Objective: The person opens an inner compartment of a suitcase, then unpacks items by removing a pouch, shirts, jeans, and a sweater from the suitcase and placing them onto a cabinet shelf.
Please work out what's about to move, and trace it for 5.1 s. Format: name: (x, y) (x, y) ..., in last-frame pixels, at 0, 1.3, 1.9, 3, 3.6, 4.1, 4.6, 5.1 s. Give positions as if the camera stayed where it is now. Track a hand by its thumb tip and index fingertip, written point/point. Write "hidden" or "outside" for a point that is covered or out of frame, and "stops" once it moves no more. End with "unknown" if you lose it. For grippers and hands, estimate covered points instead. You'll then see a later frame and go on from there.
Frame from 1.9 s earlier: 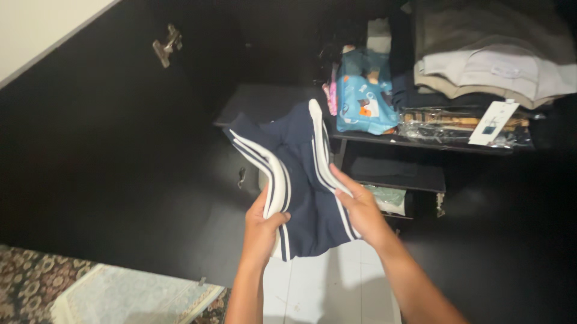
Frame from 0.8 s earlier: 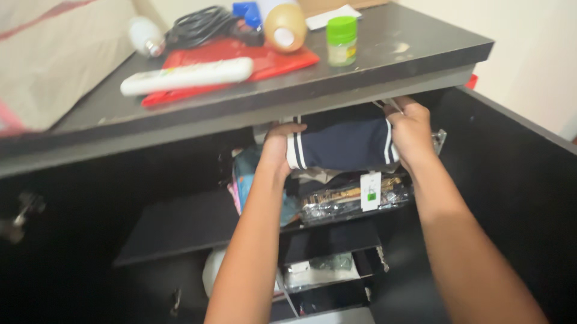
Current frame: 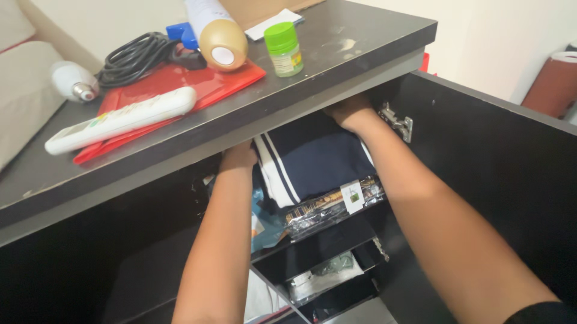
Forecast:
navy garment with white stripes: (312, 157) (324, 141) (334, 158) hidden hidden hidden hidden hidden
left hand: (245, 116)/(254, 116) (317, 179)/(301, 132) (369, 240)/(339, 207) outside unknown
right hand: (321, 102)/(324, 83) (366, 163)/(346, 135) (374, 226)/(375, 187) outside unknown

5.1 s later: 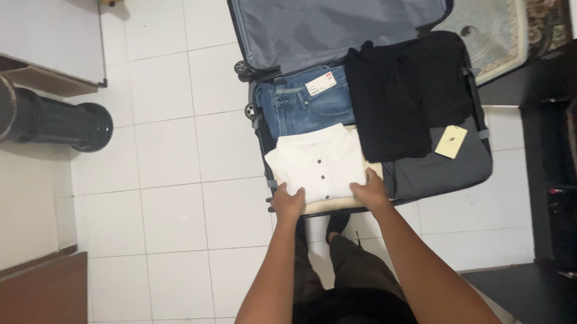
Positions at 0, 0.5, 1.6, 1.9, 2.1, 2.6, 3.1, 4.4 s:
white buttoned polo shirt: (321, 167) (319, 167) (309, 165) (310, 171) (314, 169) (329, 175) (354, 181) (361, 183)
left hand: (301, 191)/(280, 186) (301, 184)/(291, 182) (333, 171)/(310, 168) (319, 178)/(311, 165) (324, 189)/(321, 183) (305, 184)/(289, 177) (328, 187)/(328, 174) (351, 188)/(343, 168)
right hand: (351, 188)/(366, 171) (348, 171)/(352, 165) (331, 194)/(323, 189) (324, 196)/(329, 161) (334, 195)/(330, 156) (354, 186)/(351, 164) (370, 192)/(376, 185) (370, 197)/(376, 190)

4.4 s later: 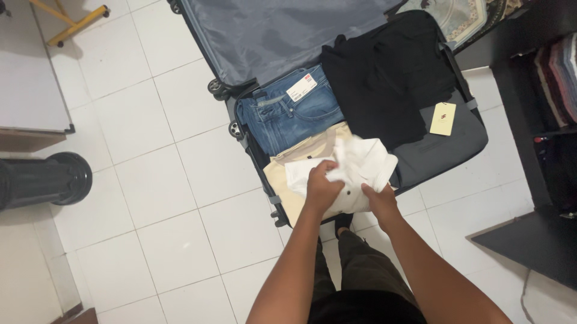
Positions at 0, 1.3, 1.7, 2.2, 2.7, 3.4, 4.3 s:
white buttoned polo shirt: (352, 173) outside outside hidden hidden hidden hidden
left hand: (342, 180)/(330, 162) outside unknown
right hand: (363, 186)/(369, 177) outside unknown

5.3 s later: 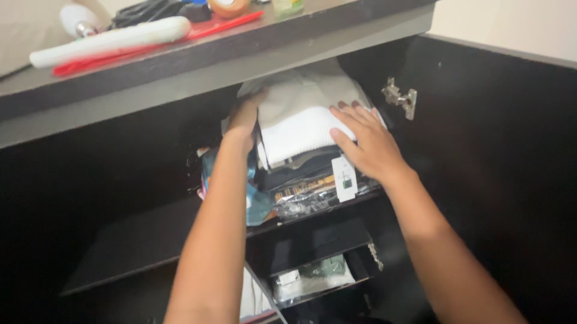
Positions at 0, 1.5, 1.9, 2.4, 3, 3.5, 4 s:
white buttoned polo shirt: (305, 112) (311, 122) (312, 145) (312, 145) hidden hidden hidden
left hand: (263, 92)/(259, 93) (316, 174)/(297, 133) (333, 252)/(316, 219) outside unknown
right hand: (336, 133)/(335, 108) (359, 165)/(350, 130) (370, 243)/(363, 216) outside outside unknown

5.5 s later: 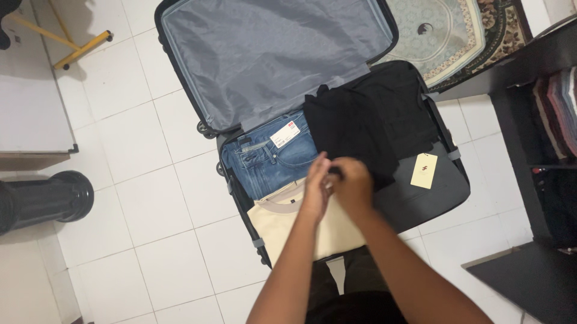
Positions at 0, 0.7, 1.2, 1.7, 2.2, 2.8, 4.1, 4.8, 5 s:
black shirt: (350, 137) (330, 132) (335, 150) (327, 153) (330, 204) (353, 174) (331, 141) (316, 137) (316, 145)
left hand: (325, 165)/(322, 155) (309, 178)/(301, 169) (247, 178)/(234, 172) (277, 187)/(263, 168) (292, 177)/(283, 153) (269, 153)/(258, 147) (258, 140)/(255, 93) (272, 231)/(263, 201) (269, 243)/(265, 227)
right hand: (332, 174)/(334, 163) (325, 181)/(315, 142) (476, 152)/(479, 146) (419, 143)/(434, 119) (334, 173)/(310, 147) (448, 107)/(441, 105) (363, 177)/(366, 166) (403, 184)/(405, 172) (417, 199)/(413, 186)

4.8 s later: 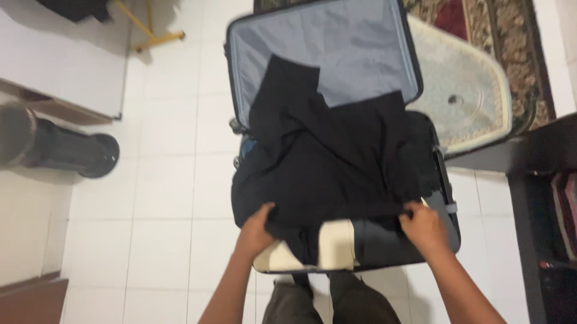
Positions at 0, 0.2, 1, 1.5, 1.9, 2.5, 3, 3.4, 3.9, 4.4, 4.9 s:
black shirt: (329, 162) (329, 173) (394, 145) (372, 191) (347, 163) (318, 229) (352, 183) (339, 162) (338, 160) (333, 162) (335, 172)
left hand: (274, 235)/(272, 205) (269, 247)/(268, 232) (147, 45)/(179, 35) (78, 64)/(91, 35) (48, 23)/outside (243, 296)/(229, 273) (275, 266)/(277, 259) (254, 202)/(243, 201) (239, 210)/(237, 213) (234, 207)/(233, 209) (262, 239)/(250, 209)
right hand: (402, 216)/(406, 205) (414, 231)/(411, 219) outside outside outside (571, 228)/(559, 211) (460, 268)/(436, 261) (438, 235)/(441, 230) (446, 213)/(442, 212) (435, 201)/(437, 202) (430, 227)/(457, 224)

